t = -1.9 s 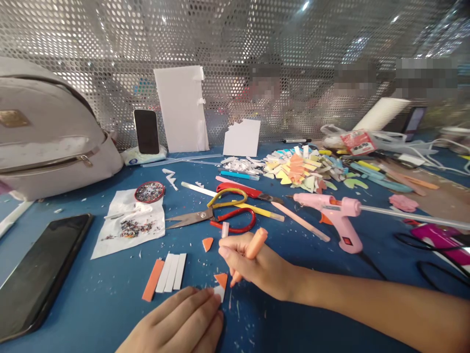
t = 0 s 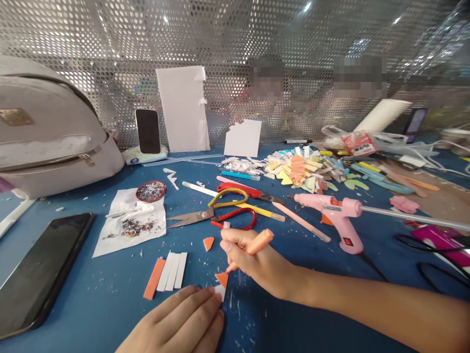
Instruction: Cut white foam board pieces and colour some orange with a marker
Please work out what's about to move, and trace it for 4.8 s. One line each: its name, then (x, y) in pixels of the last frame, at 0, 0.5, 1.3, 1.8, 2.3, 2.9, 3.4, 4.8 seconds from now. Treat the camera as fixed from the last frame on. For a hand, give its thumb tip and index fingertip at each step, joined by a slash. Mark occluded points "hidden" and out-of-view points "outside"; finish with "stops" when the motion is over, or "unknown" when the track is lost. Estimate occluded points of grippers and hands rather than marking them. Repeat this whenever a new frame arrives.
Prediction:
orange marker: (250, 250) (252, 260) (252, 259) (250, 260) (251, 259) (249, 257) (250, 255) (248, 252)
right hand: (215, 240)/(238, 261) (216, 258)/(243, 266) (213, 265)/(241, 272) (211, 270)/(240, 273) (210, 268)/(240, 274) (212, 257)/(239, 266) (211, 258)/(237, 266) (212, 246)/(239, 260)

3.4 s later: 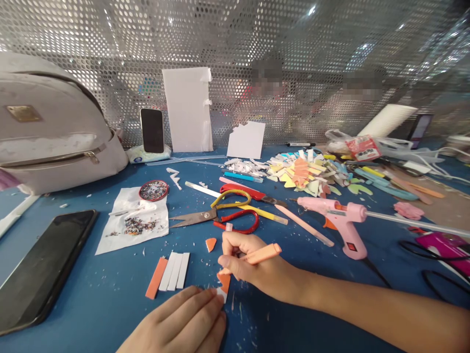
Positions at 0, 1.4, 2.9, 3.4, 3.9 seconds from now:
right hand: (214, 259)/(240, 268) (216, 248)/(242, 263) (218, 241)/(239, 262) stops

